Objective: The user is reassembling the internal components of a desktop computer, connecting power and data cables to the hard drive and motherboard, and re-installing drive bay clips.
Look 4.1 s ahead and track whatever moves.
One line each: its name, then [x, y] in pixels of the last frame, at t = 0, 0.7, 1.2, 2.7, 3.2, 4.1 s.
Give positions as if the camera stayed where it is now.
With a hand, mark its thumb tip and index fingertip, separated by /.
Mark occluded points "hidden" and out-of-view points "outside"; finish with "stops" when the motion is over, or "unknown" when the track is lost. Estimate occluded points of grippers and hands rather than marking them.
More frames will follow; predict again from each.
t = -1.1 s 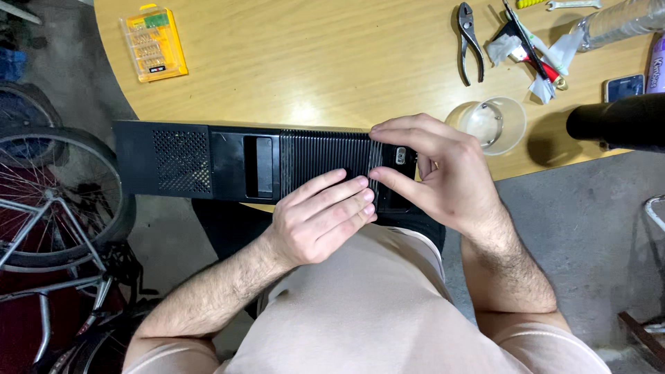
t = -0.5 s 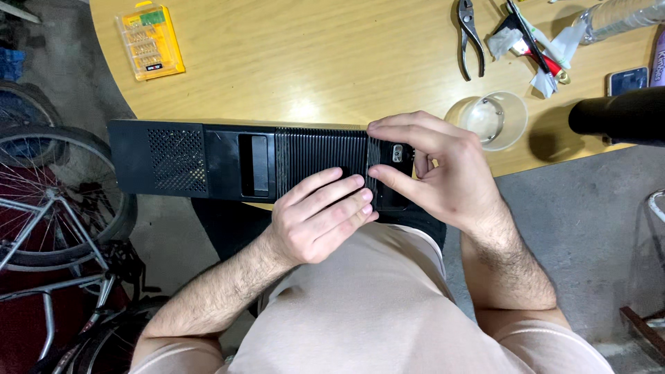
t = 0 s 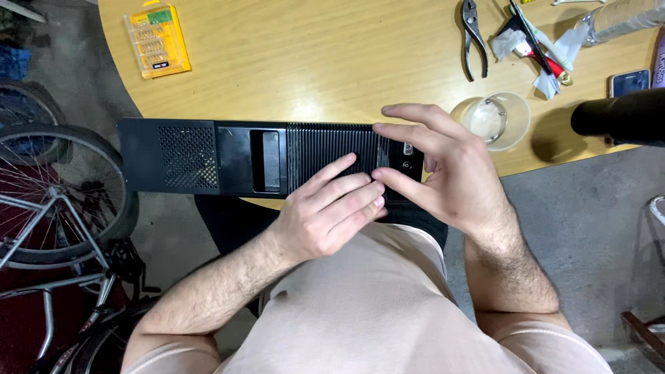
left hand: [387, 211]/[381, 202] [378, 210]/[365, 198] [379, 210]/[359, 200] [384, 202]/[378, 189] [382, 201]/[378, 179] [149, 150]/[122, 112]
right hand: [374, 171]/[373, 129] [369, 172]/[370, 127] [363, 183]/[368, 129] [369, 154]/[377, 120] [377, 150]/[377, 130] [394, 218]/[404, 136]

